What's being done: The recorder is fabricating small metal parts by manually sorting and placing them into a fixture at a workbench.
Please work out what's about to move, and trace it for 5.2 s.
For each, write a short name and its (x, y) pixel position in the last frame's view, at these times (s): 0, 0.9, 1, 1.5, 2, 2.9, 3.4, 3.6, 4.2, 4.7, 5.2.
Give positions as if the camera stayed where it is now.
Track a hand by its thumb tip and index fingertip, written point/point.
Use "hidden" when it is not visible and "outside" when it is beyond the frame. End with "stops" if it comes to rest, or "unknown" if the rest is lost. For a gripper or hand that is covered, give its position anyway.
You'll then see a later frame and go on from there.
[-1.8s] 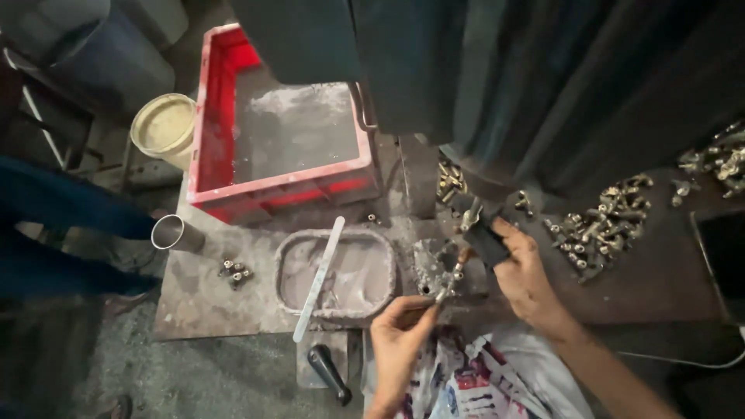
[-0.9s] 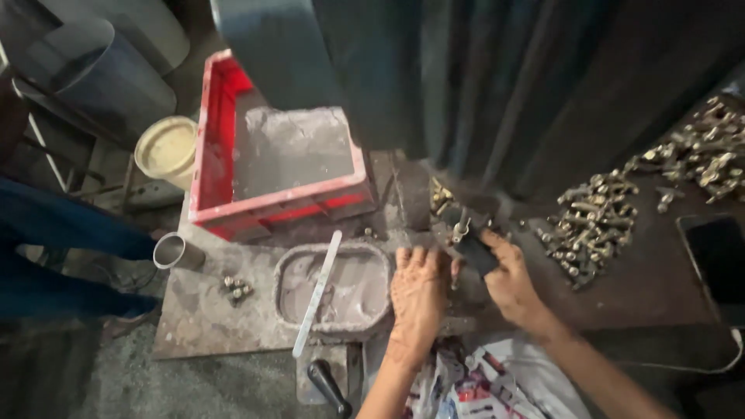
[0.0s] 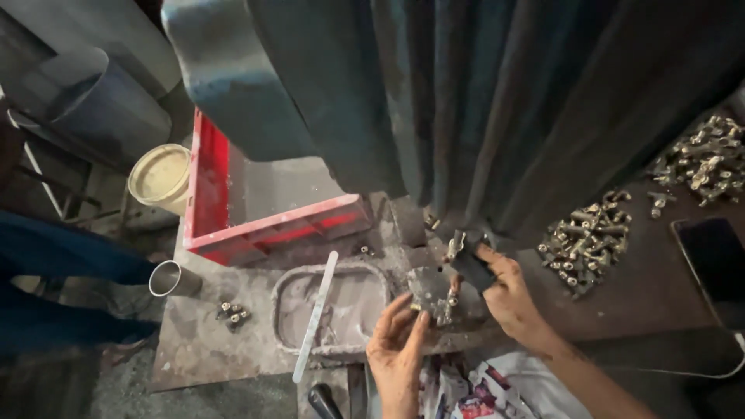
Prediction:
black handheld fixture: (473, 268) (464, 289) (458, 282) (464, 266) (490, 234) (464, 247) (460, 243) (462, 240) (462, 255) (462, 258) (459, 260)
brass valve body: (455, 246) (328, 202) (312, 197) hidden hidden hidden hidden hidden hidden hidden hidden
brass valve body: (452, 296) (452, 264) (452, 261) (452, 244) (448, 240) (441, 233) (441, 229) (444, 224) (445, 231) (445, 238) (444, 239)
left hand: (425, 315)/(409, 291) (395, 336)/(397, 321) (337, 290)/(331, 268) (448, 262)/(446, 235) (535, 274)/(540, 243) (474, 314)/(473, 300) (458, 300)/(462, 269) (510, 275)/(513, 254) (398, 336)/(402, 319) (361, 326)/(364, 315) (417, 328)/(414, 320)
right hand: (475, 269)/(454, 261) (504, 327)/(471, 308) (489, 310)/(458, 297) (470, 278)/(465, 254) (486, 259)/(473, 238) (477, 264)/(450, 236) (478, 255)/(457, 226) (480, 252)/(466, 221) (472, 265)/(452, 238) (459, 260)/(442, 247) (462, 268)/(445, 250)

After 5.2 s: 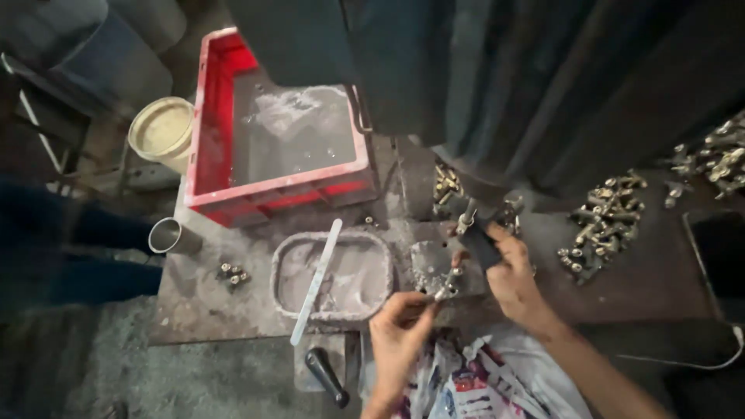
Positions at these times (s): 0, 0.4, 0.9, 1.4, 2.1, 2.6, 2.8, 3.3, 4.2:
black handheld fixture: (480, 244) (483, 242) (483, 240) (481, 238) (485, 216) (493, 229) (490, 235) (483, 234) (475, 237)
brass valve body: (455, 275) (455, 275) hidden hidden (452, 216) (457, 216) stops
left hand: (431, 310)/(428, 301) (453, 300)/(449, 286) (458, 277)/(459, 249) (465, 247)/(456, 240) (465, 234)/(466, 230) (440, 295)/(431, 263) (381, 260)/(379, 232) (403, 291)/(398, 262) (433, 274)/(418, 262)
right hand: (482, 253)/(465, 233) (478, 244)/(462, 226) (487, 248)/(471, 233) (491, 243)/(476, 223) (514, 221)/(508, 217) (482, 233)/(464, 224) (483, 244)/(455, 215) (488, 248)/(454, 217) (486, 255)/(481, 218)

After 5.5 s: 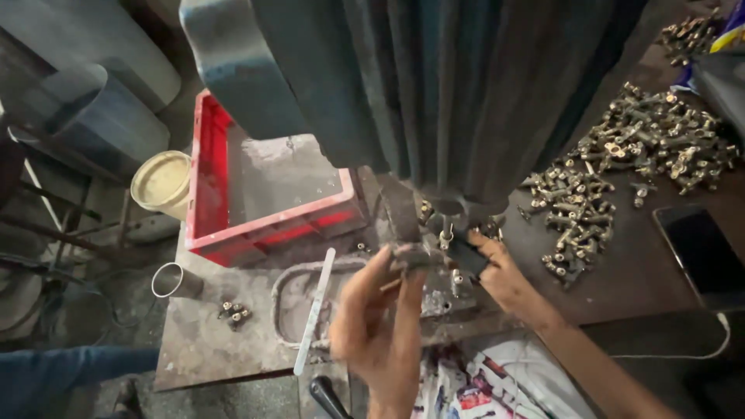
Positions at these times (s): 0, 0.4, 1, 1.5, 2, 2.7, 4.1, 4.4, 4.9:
black handheld fixture: (467, 256) (478, 274) (471, 271) (451, 263) (447, 254) (462, 238) (455, 259) stops
brass valve body: (446, 237) (455, 265) (252, 148) hidden hidden hidden hidden hidden hidden
brass valve body: (456, 280) (450, 268) (442, 254) (435, 242) (437, 231) (441, 225) (437, 241) stops
brass valve body: hidden hidden hidden hidden hidden (450, 267) (443, 294) stops
left hand: (415, 274)/(390, 250) (425, 281)/(422, 262) (391, 288)/(383, 265) (441, 260)/(433, 236) (479, 317)/(480, 292) (457, 301)/(462, 278) (365, 332)/(366, 317) (353, 336)/(359, 328) (409, 326)/(407, 316)
right hand: (477, 266)/(462, 239) (490, 286)/(470, 260) (491, 287)/(467, 268) (460, 272)/(455, 250) (463, 271)/(461, 243) (460, 249)/(439, 234) (468, 269)/(452, 246) (459, 270)/(433, 250) (460, 272)/(438, 249)

